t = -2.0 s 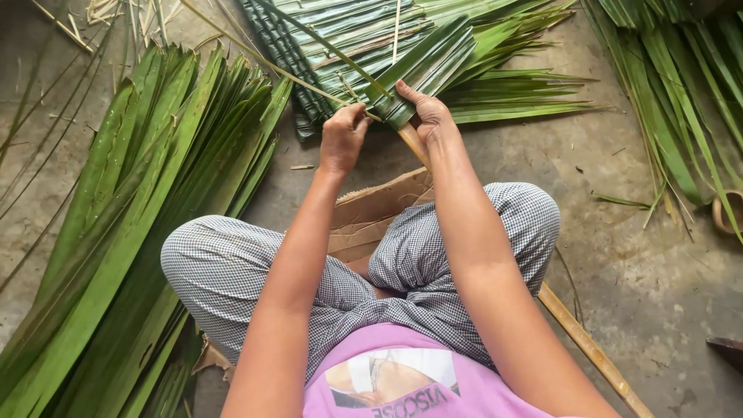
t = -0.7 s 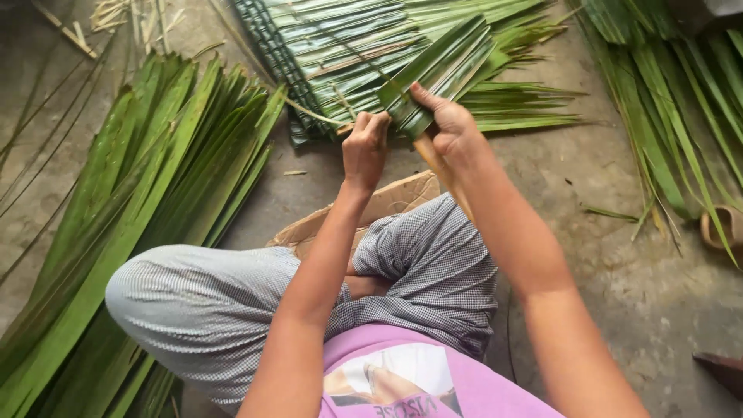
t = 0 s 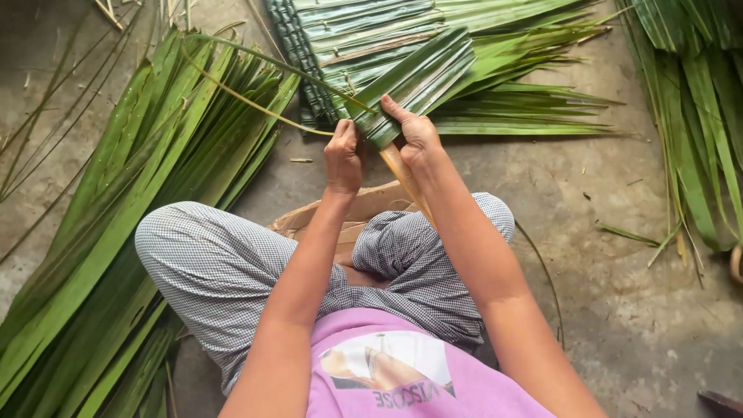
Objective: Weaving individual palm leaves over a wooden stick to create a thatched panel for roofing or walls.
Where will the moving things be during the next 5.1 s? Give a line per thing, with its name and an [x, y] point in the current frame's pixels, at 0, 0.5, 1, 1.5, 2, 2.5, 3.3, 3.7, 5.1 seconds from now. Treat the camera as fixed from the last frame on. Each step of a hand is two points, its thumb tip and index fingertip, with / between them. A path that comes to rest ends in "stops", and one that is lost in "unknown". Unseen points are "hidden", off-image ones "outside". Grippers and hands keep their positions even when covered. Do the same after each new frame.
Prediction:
palm leaf panel folded over a wooden stick: [409, 86] [413, 88] [414, 91] [418, 88] [425, 79] [430, 77] [431, 81] [429, 82] [419, 82]
long thin stitching strip: [297, 123] [303, 124] [322, 109] [319, 108] [349, 56] [360, 70] [389, 53] [390, 63] hidden
left hand: [360, 131]/[364, 141] [366, 133]/[374, 135] [378, 133]/[387, 135] [378, 130]/[383, 126] [374, 85]/[380, 90] [390, 97]/[394, 93] [392, 78]/[390, 76] [396, 115]/[393, 109] unknown

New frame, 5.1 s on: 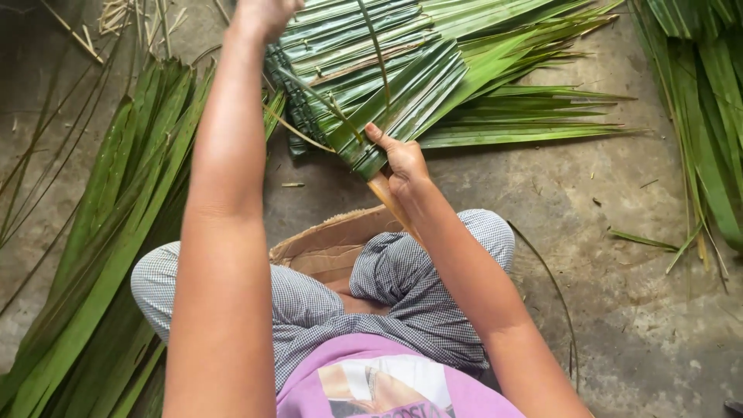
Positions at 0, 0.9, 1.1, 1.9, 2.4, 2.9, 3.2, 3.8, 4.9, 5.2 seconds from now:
palm leaf panel folded over a wooden stick: [397, 107] [387, 103] [386, 102] [401, 109] [403, 110] [405, 107] [395, 111] [379, 127] [376, 111] [383, 107]
long thin stitching strip: hidden [345, 39] [345, 39] [335, 114] [330, 124] [394, 107] [333, 132] [448, 177] [386, 205] [443, 121]
right hand: [367, 125]/[373, 135] [361, 127]/[361, 130] [358, 124]/[361, 129] [362, 128]/[369, 141] [367, 134]/[370, 147] [368, 135]/[369, 141] [376, 140]/[371, 137] [389, 171]/[386, 160] [349, 119]/[361, 129] [359, 129]/[348, 120]

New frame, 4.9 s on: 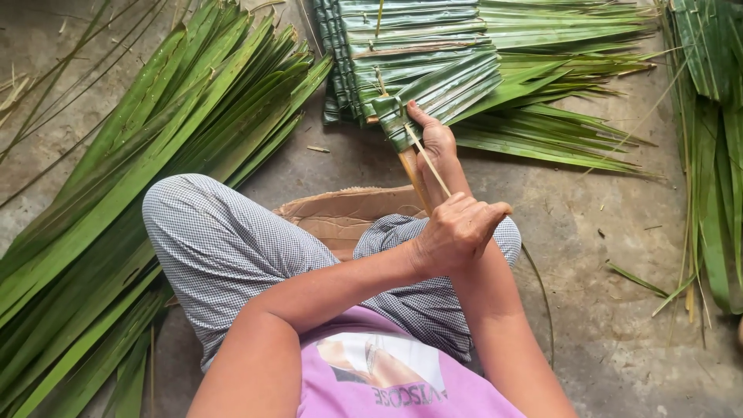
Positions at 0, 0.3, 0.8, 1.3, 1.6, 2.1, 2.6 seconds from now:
long thin stitching strip: [439, 179] [500, 119] [444, 192] [430, 185] [475, 195] [465, 117] [526, 108]
left hand: [500, 214]/[512, 208] [402, 106]/[413, 78] [407, 100]/[395, 99] [404, 90]/[397, 89] [407, 91]/[400, 89] [413, 90]/[405, 87] [410, 84]/[396, 85]
right hand: [408, 96]/[414, 110] [416, 107]/[406, 96] [409, 100]/[414, 111] [414, 97]/[416, 106] [460, 98]/[466, 115] [511, 81]/[512, 88] [485, 60]/[492, 64]

